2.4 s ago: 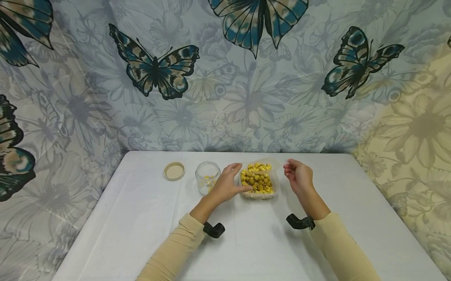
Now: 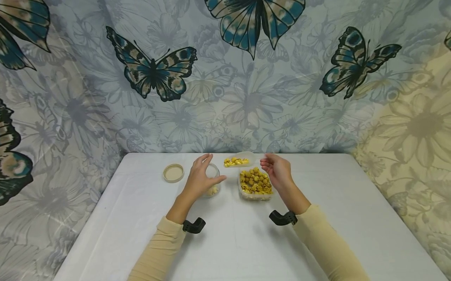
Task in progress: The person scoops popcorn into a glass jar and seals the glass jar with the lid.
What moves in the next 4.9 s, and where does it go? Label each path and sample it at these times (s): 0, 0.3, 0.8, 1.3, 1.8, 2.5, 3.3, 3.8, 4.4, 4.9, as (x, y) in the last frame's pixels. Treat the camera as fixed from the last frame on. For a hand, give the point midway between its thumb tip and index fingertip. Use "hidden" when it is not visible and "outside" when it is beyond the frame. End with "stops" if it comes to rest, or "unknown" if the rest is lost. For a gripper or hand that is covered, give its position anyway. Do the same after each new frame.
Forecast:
translucent plastic scoop: (244, 160) (240, 160) (236, 162) (236, 162) (235, 163) (232, 159) (229, 157) stops
left hand: (225, 166) (221, 166) (215, 169) (212, 172) stops
right hand: (272, 154) (268, 154) (264, 155) (263, 156) (262, 155) (258, 148) (250, 145) (248, 140) stops

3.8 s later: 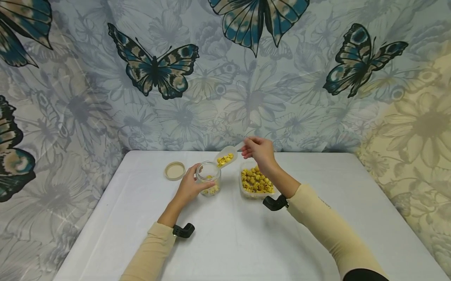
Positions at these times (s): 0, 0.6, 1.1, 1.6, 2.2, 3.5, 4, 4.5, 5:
translucent plastic scoop: (230, 154) (229, 153) (230, 153) (230, 153) (234, 152) (261, 150) (266, 153) (270, 154) (273, 157)
left hand: (214, 173) (213, 173) (213, 173) (213, 173) (213, 170) (226, 160) (233, 164) (239, 167) (247, 174)
right hand: (250, 139) (247, 139) (250, 138) (252, 138) (259, 137) (285, 136) (291, 138) (295, 139) (296, 142)

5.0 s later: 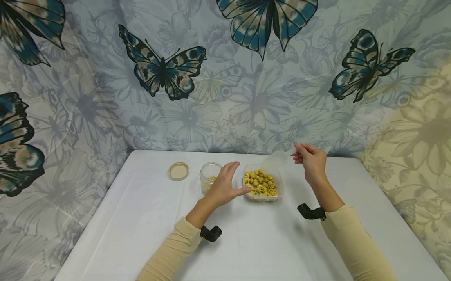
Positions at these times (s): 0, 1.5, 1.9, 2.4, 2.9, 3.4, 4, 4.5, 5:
translucent plastic scoop: (278, 160) (273, 167) (270, 172) (268, 178) (266, 180) stops
left hand: (251, 176) (257, 185) stops
right hand: (301, 145) (295, 153) (291, 159) (290, 169) (290, 174) (291, 178) (293, 180) stops

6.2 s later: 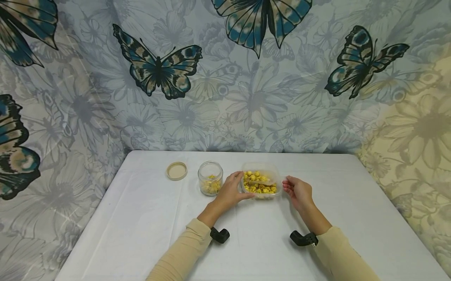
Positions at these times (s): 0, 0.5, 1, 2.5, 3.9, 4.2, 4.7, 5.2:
translucent plastic scoop: (264, 178) (264, 177) (266, 174) (261, 162) (240, 162) stops
left hand: (256, 183) (256, 183) (255, 183) (243, 165) (218, 169) (216, 171) stops
right hand: (293, 177) (295, 176) (298, 174) (292, 160) (269, 158) (269, 159) (268, 158) (266, 155)

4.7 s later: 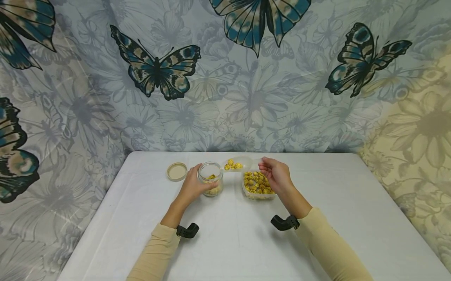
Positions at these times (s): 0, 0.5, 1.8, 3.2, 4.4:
translucent plastic scoop: (240, 163) (238, 162) (235, 157) stops
right hand: (268, 158) (266, 155) (259, 143) (256, 144) (261, 141)

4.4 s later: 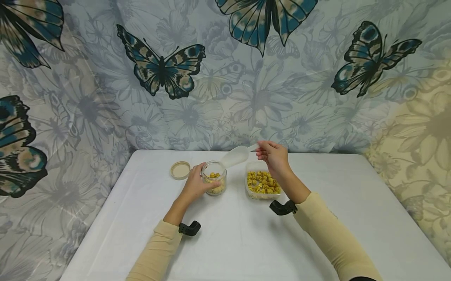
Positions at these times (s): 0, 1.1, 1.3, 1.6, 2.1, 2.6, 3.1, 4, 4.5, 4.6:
translucent plastic scoop: (238, 155) (253, 149) (256, 148) (263, 149) (271, 153) (279, 157) (282, 162) (284, 172) stops
left hand: (219, 173) (224, 166) (227, 164) (233, 163) (242, 166) (251, 170) (258, 177) (259, 184) stops
right hand: (265, 141) (280, 137) (285, 136) (291, 136) (300, 139) (307, 142) (309, 148) (306, 155) (301, 154) (299, 154)

